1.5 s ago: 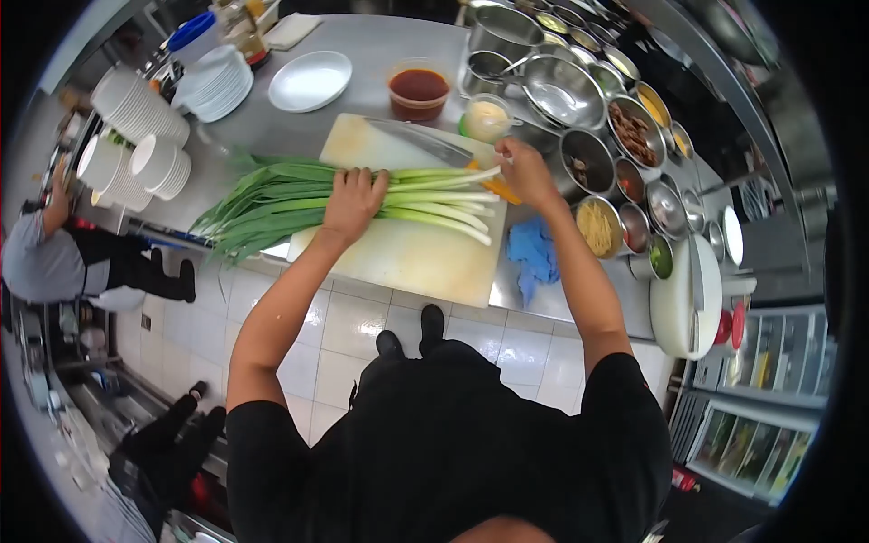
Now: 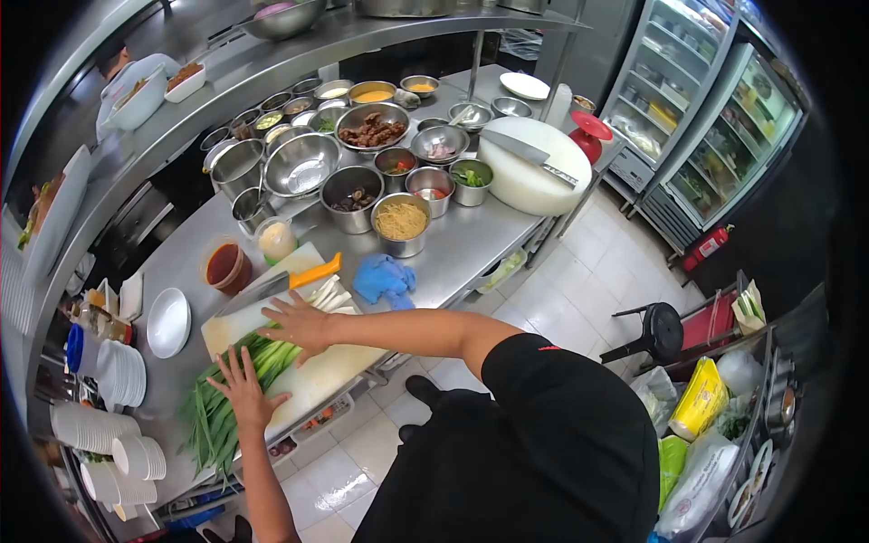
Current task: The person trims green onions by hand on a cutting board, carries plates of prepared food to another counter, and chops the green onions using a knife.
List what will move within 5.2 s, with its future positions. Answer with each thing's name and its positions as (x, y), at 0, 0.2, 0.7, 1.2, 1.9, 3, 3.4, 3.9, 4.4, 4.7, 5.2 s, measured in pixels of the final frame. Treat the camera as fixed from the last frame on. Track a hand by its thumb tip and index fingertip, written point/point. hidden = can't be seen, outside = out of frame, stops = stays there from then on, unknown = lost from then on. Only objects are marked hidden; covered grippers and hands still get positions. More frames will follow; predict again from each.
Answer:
bunch of green onions: (258, 369) (257, 371) (271, 347) stops
steel mixing bowl: (512, 107) (512, 107) (512, 107) (508, 106) (482, 86) (462, 189) (536, 152) (541, 130) stops
perforated steel colander: (372, 128) (372, 128) (372, 128) (372, 128) (372, 128) (378, 112) (515, 75) (526, 86) (523, 97) (521, 105) (531, 92)
left hand: (288, 401)/(240, 348) (290, 410)/(239, 363) (298, 384)/(246, 387) (420, 217)/(404, 203) (457, 157)/(441, 151) (427, 208)/(417, 207) (508, 147)/(504, 149) (503, 111)/(490, 115) (514, 96)/(495, 96) (507, 101)/(497, 102) (525, 102)/(508, 101)
right hand: (297, 361)/(263, 328) (294, 329)/(282, 305) (448, 128)/(447, 128) (501, 116)/(504, 115) (498, 88)/(493, 83) (410, 105)/(407, 108) (551, 85)/(545, 91) (557, 102)/(554, 105) (558, 111)/(553, 112) stops

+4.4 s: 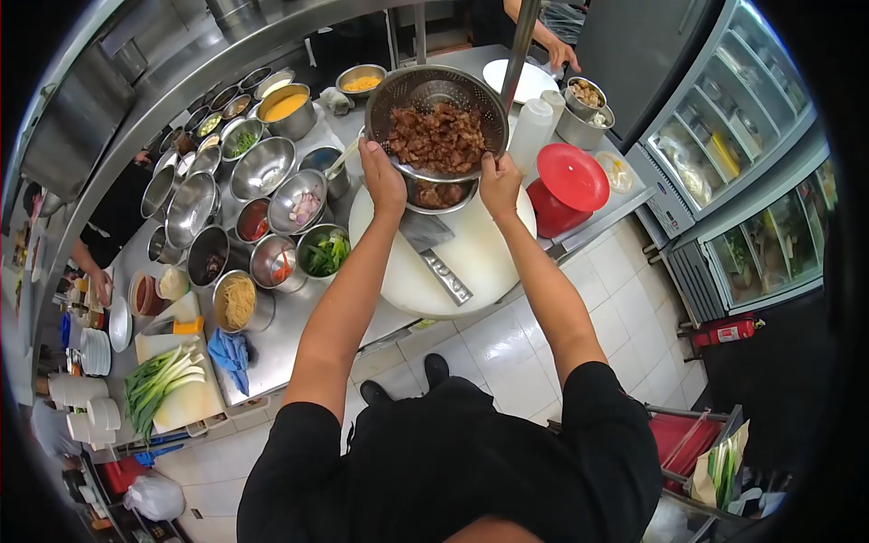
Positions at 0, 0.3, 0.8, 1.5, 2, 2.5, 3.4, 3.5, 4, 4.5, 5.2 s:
steel mixing bowl: (437, 193) (437, 193) (437, 193) (442, 185) (438, 180) (437, 180) (434, 181) (436, 182) (436, 181) (393, 182) (136, 323)
perforated steel colander: (436, 122) (434, 136) (456, 112) (440, 91) (413, 78) (278, 143) (254, 163) stops
left hand: (373, 142)/(364, 134) (367, 148)/(374, 141) (396, 151)/(386, 140) (434, 158)/(382, 140) (411, 151)/(373, 151) (383, 172)/(370, 167) (386, 186)/(398, 188) (387, 188)/(398, 188) (400, 207)/(405, 201) (340, 207)/(348, 203) (142, 436)/(146, 428)
right hand: (488, 154)/(484, 152) (489, 159)/(487, 160) (498, 153)/(494, 149) (487, 132)/(484, 130) (460, 100)/(464, 108) (292, 121)/(302, 130) (480, 182)/(483, 182) (482, 185)/(482, 186) (472, 158)/(474, 160) (442, 158)/(441, 160) (141, 308)/(143, 311)

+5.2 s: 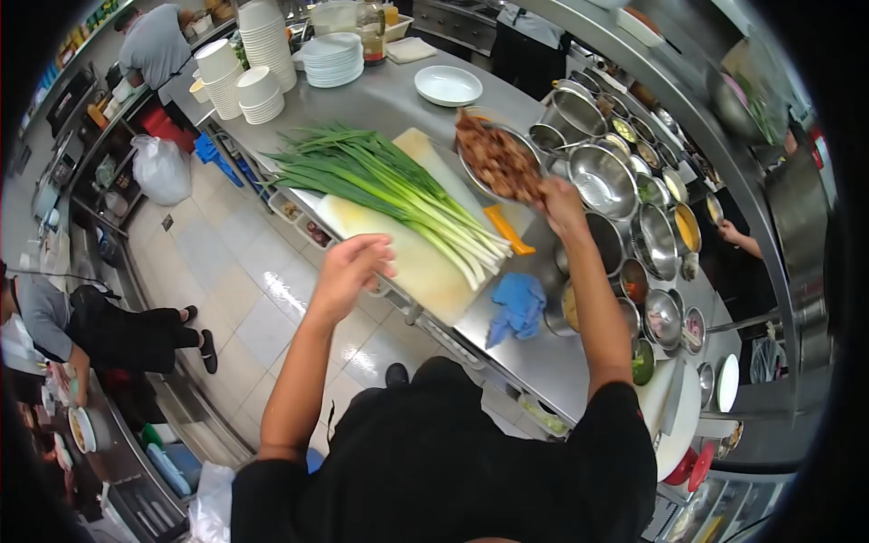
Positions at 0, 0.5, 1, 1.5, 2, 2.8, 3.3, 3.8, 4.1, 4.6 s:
bunch of green onions: (394, 194) (394, 194) (394, 194) (394, 194) (394, 194) (394, 194) (386, 185) (337, 163) (337, 163) (340, 153)
steel mixing bowl: (500, 163) (384, 96) (378, 86) stops
blue cloth: (517, 305) (517, 305) (517, 305) (517, 305) (517, 297) (538, 360) (558, 355) stops
left hand: (381, 246)/(389, 242) (243, 284)/(251, 285) (273, 259)/(276, 261) (299, 310)/(300, 281) (423, 370)/(449, 346) (508, 402)/(543, 380) (368, 181)/(386, 150) (344, 266)/(365, 252) (274, 199)/(282, 185) (295, 144)/(295, 142)
right hand: (539, 180)/(538, 186) (403, 101)/(402, 108) (389, 92)/(392, 98) (507, 141)/(504, 133) (514, 308)/(526, 294) (549, 376)/(565, 364) (460, 221)/(463, 212) (495, 217)/(496, 205) (422, 158)/(422, 155) (308, 146)/(308, 140)

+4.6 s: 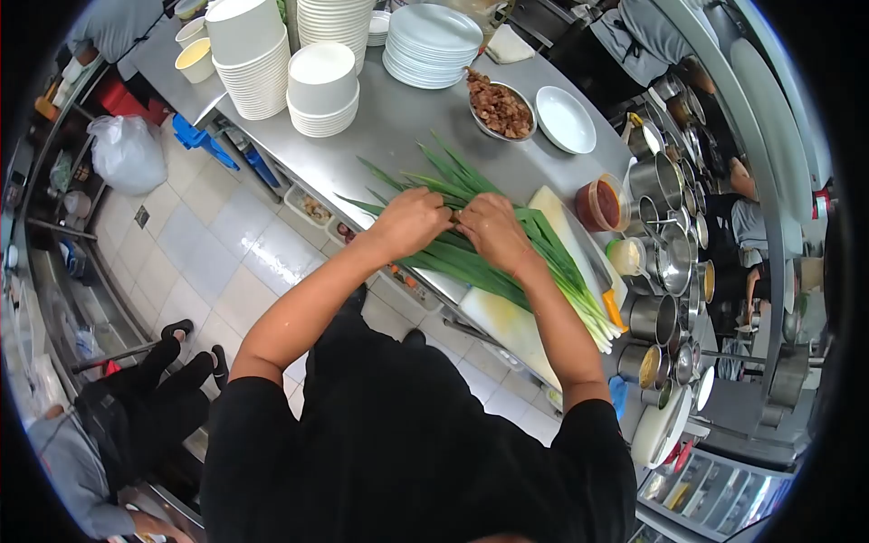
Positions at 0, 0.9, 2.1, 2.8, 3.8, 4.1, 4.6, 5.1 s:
bunch of green onions: (516, 255) (498, 248) (491, 243) (491, 243) (498, 242) (493, 245) (492, 243) (490, 239)
left hand: (445, 226)/(442, 219) (415, 150)/(417, 149) (423, 154)/(429, 149) (432, 147)/(436, 151) (409, 147)/(390, 157) (440, 173)/(438, 171) (454, 168)/(447, 172) (410, 132)/(416, 139)
right hand: (465, 230)/(461, 219) (445, 173)/(445, 163) (431, 162)/(438, 155) (437, 144)/(438, 152) (446, 195)/(446, 191) (455, 181)/(453, 178) (460, 173)/(460, 171) (430, 182)/(428, 174)

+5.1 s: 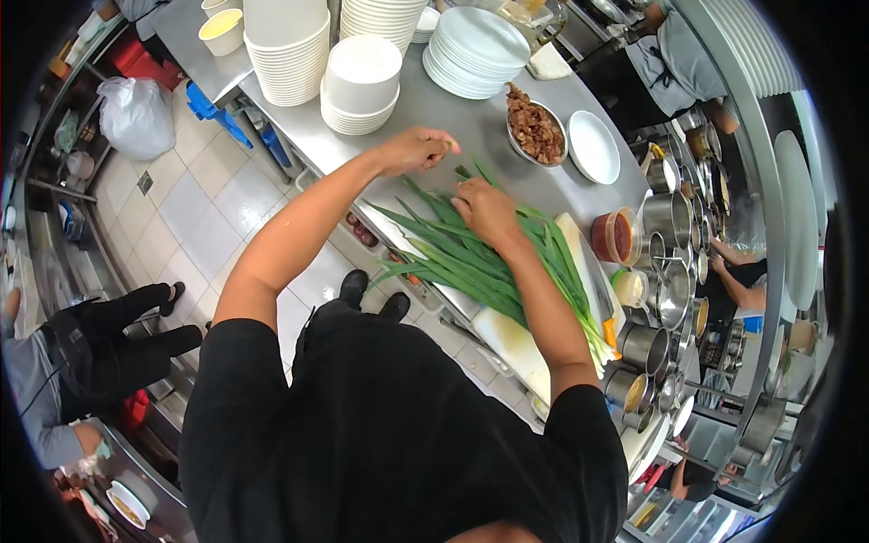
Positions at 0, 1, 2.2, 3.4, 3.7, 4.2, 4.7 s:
left hand: (450, 148)/(455, 156) (462, 183)/(457, 180) (439, 177)/(439, 180) (409, 167)/(410, 172) (415, 182)/(415, 180) (428, 180)/(421, 186) (406, 148)/(406, 158)
right hand: (462, 200)/(461, 192) (470, 183)/(473, 183) (449, 199)/(453, 197) (421, 193)/(427, 188) (426, 188)/(432, 186) (435, 176)/(437, 174) (444, 176)/(449, 164)

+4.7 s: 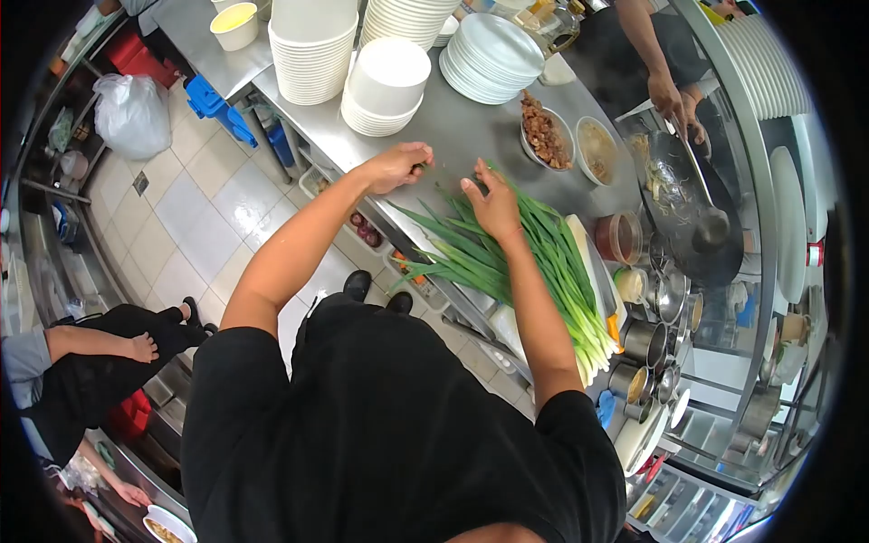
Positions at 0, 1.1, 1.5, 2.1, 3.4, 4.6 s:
bunch of green onions: (530, 265) (536, 275) (532, 274) (534, 269) (529, 255) (557, 287)
left hand: (433, 152)/(432, 161) (466, 176)/(462, 184) (437, 202)/(433, 200) (416, 215)/(416, 210) (363, 141)/(369, 155) (464, 256)/(465, 247)
right hand: (469, 180)/(473, 169) (483, 214)/(486, 208) (439, 211)/(439, 209) (430, 221)/(437, 213) (400, 189)/(400, 181) (493, 245)/(497, 240)

